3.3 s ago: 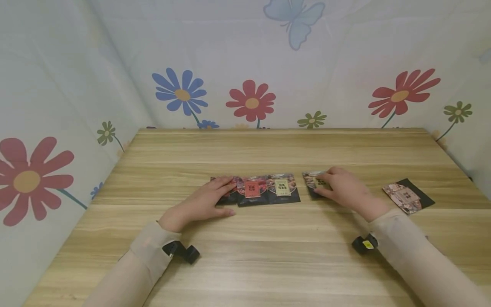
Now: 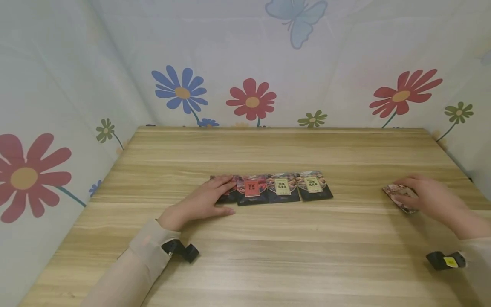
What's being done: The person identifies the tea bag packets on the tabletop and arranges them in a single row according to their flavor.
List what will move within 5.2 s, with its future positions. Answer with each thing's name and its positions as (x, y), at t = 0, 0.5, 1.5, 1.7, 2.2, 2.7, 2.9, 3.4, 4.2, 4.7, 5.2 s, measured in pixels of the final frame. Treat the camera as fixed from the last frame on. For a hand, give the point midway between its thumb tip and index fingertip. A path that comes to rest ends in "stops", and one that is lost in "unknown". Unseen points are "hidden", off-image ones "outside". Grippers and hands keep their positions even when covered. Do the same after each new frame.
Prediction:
black tea packet with pink label: (407, 196) (407, 196) (399, 195) (397, 194) (387, 190) (376, 189) (372, 188) (360, 186) (350, 185) (344, 185) hidden
right hand: (385, 189) (395, 192) (387, 191) (384, 190) (373, 188) (363, 187) (359, 186) (349, 185) (337, 186) (333, 186) unknown

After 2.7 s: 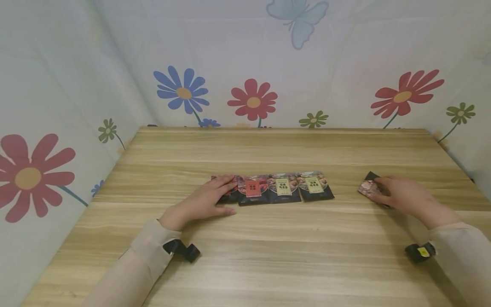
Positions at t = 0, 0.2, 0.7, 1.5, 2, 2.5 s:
black tea packet with pink label: (377, 189) (374, 188) (362, 187) (351, 186) (345, 186) hidden
right hand: (364, 188) (360, 187) (350, 186) (339, 187) (334, 187) unknown

